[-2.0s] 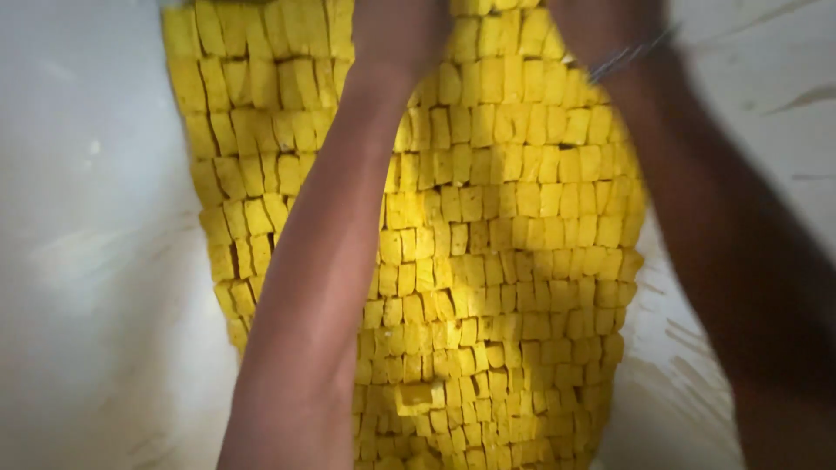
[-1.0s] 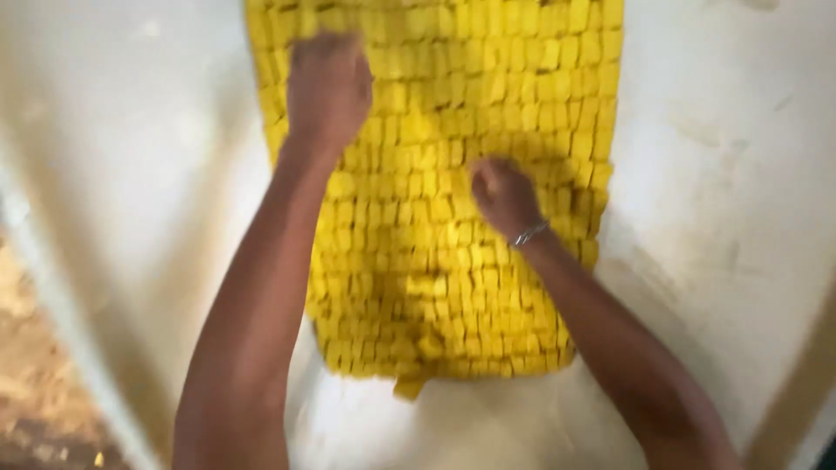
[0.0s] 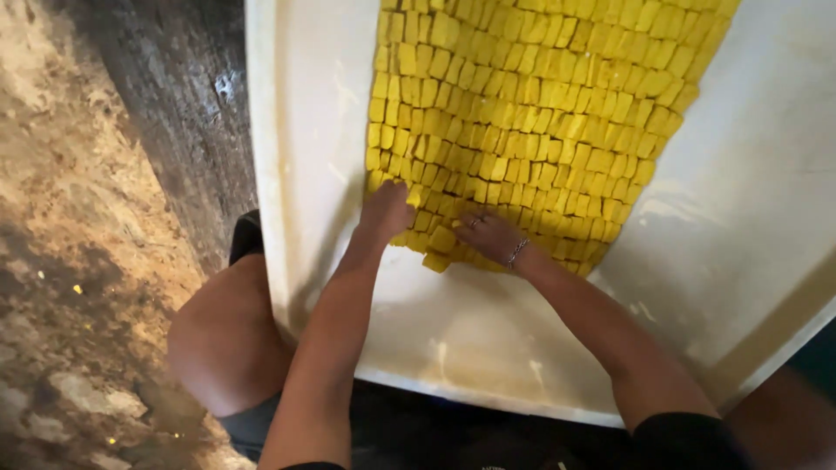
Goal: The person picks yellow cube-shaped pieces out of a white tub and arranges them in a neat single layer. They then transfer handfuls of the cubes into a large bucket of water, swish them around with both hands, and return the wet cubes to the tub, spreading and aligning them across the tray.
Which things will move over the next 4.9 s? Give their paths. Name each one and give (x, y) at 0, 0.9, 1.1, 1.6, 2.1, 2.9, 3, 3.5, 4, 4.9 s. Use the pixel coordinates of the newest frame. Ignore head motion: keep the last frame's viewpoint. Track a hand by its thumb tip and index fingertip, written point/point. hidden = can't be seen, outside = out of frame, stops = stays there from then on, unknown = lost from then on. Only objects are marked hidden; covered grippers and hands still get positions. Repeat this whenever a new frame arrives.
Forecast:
small stack of yellow cubes: (411, 198) (409, 195) (411, 190) (404, 174) (534, 139) (565, 140) (561, 132) (577, 120) (567, 90) outside
left hand: (412, 203)/(406, 189) (411, 202)/(399, 184) (410, 192)/(402, 177) (402, 173)/(400, 153) (485, 125)/(521, 124) (524, 132)/(545, 125) (528, 115)/(548, 115) (522, 105)/(551, 109) (530, 59)/(549, 69) outside
right hand: (461, 235)/(448, 225) (437, 256)/(435, 232) (432, 260)/(423, 225) (424, 249)/(429, 211) (516, 175)/(556, 138) (554, 163)/(585, 140) (544, 161)/(583, 126) (558, 147)/(614, 107) (543, 119)/(595, 72) outside

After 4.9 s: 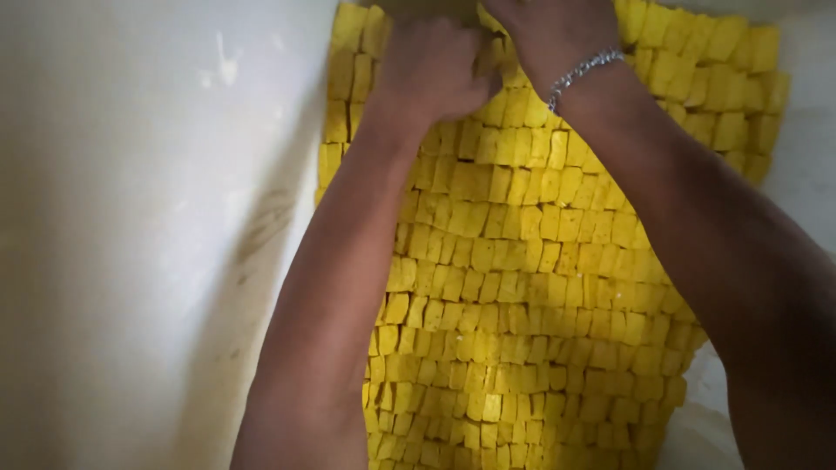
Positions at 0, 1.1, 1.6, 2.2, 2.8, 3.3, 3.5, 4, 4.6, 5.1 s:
left hand: (504, 62)/(485, 50) (476, 40)/outside (506, 392)/(480, 352) outside outside outside outside outside outside outside
right hand: (517, 19)/(498, 7) (547, 97)/(535, 62) (690, 372)/(680, 345) outside outside outside outside outside outside outside

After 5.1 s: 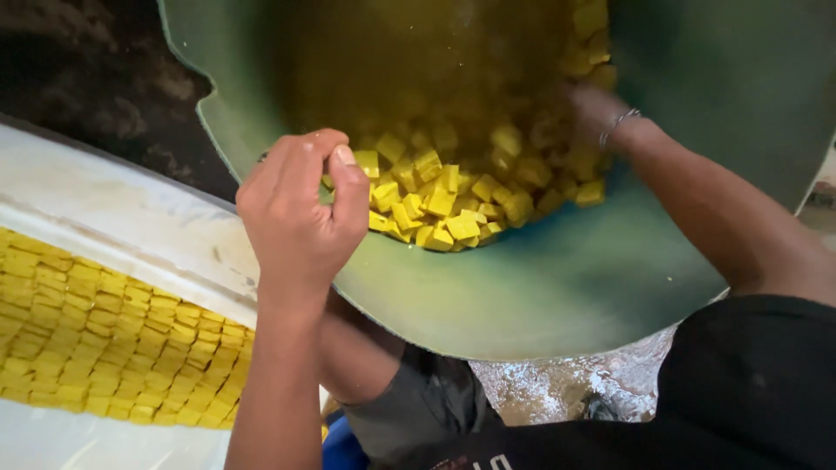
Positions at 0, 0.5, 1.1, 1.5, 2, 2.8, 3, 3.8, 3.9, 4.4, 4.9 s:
left hand: (338, 150)/(341, 146) (340, 147)/(343, 140) (343, 146)/(346, 142) (336, 150)/(339, 141) (325, 145)/(325, 143) (334, 143)/(336, 140) (340, 142)/(343, 137) (345, 130)/(346, 127) stops
right hand: (561, 134)/(547, 113) (498, 221)/(526, 174) (489, 152)/(505, 110) (446, 250)/(422, 239) (452, 214)/(434, 202) (521, 151)/(522, 116) (515, 151)/(517, 120) (540, 180)/(535, 165) (525, 186)/(520, 170) (545, 183)/(542, 162) (552, 176)/(548, 158)

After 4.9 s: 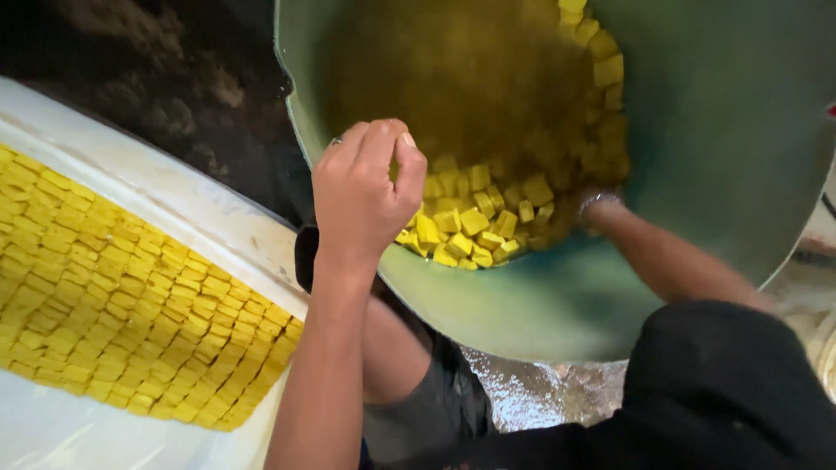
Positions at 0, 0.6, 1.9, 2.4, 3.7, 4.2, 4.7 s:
left hand: (400, 136)/(400, 136) (402, 137)/(402, 138) (391, 134)/(390, 130) (414, 70)/(396, 65) (387, 116)/(370, 116) (401, 106)/(382, 106) (414, 115)/(398, 120)
right hand: (564, 210)/(561, 193) (555, 217)/(552, 198) (488, 132)/(494, 116) (525, 79)/(506, 84) (532, 101)/(511, 96) (517, 106)/(495, 102) (497, 108)/(473, 105)

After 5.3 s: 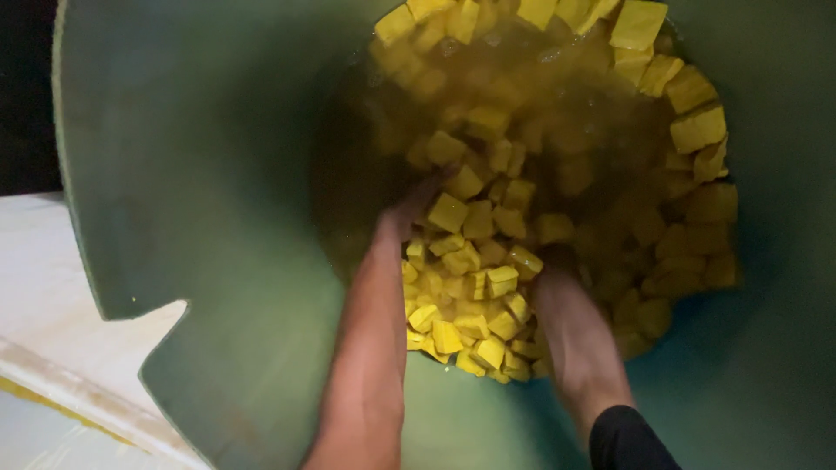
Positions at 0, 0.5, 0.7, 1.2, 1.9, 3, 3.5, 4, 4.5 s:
handful of yellow cubes: (478, 222) (481, 223) (486, 212) (512, 167) (30, 302) (164, 336) stops
left hand: (453, 172)/(442, 174) (457, 164)/(444, 167) (468, 157)/(453, 161) (477, 142)/(483, 140) outside outside/(27, 334) (438, 114)/(422, 108) (418, 190)/(396, 192) (406, 195)/(386, 194)
right hand: (542, 148)/(510, 144) (544, 143)/(509, 141) (545, 135)/(504, 139) (562, 83)/(495, 100) outside outside/(0, 264) (571, 65)/(566, 62) (557, 169)/(550, 163) (556, 172)/(547, 166)

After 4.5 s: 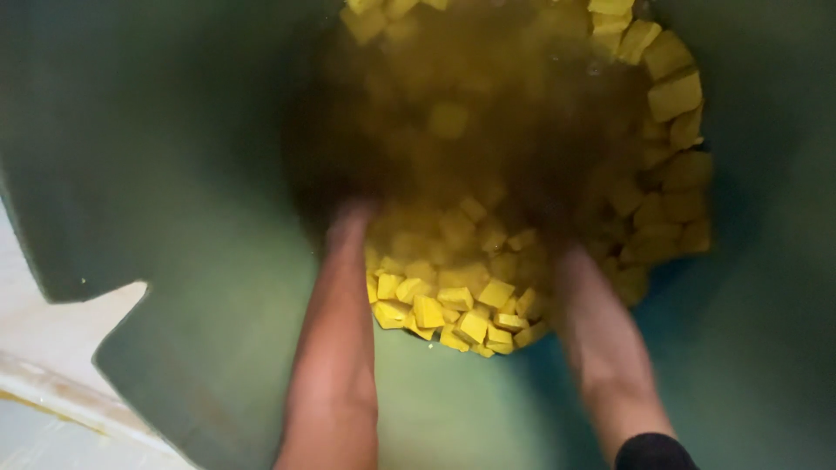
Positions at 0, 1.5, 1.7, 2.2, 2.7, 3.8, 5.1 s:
handful of yellow cubes: hidden (446, 239) (445, 233) (451, 232) (459, 221) outside (139, 466)
yellow cube: hidden hidden hidden hidden hidden (120, 265) (207, 272)
left hand: (388, 166)/(368, 166) (408, 165)/(399, 169) (408, 159)/(401, 161) (413, 152)/(426, 177) (448, 152)/(435, 160) outside (393, 19)/(385, 8)
right hand: (536, 139)/(527, 133) (516, 162)/(504, 155) (515, 156)/(502, 149) (517, 142)/(504, 134) (494, 141)/(475, 137) outside (580, 35)/(571, 40)

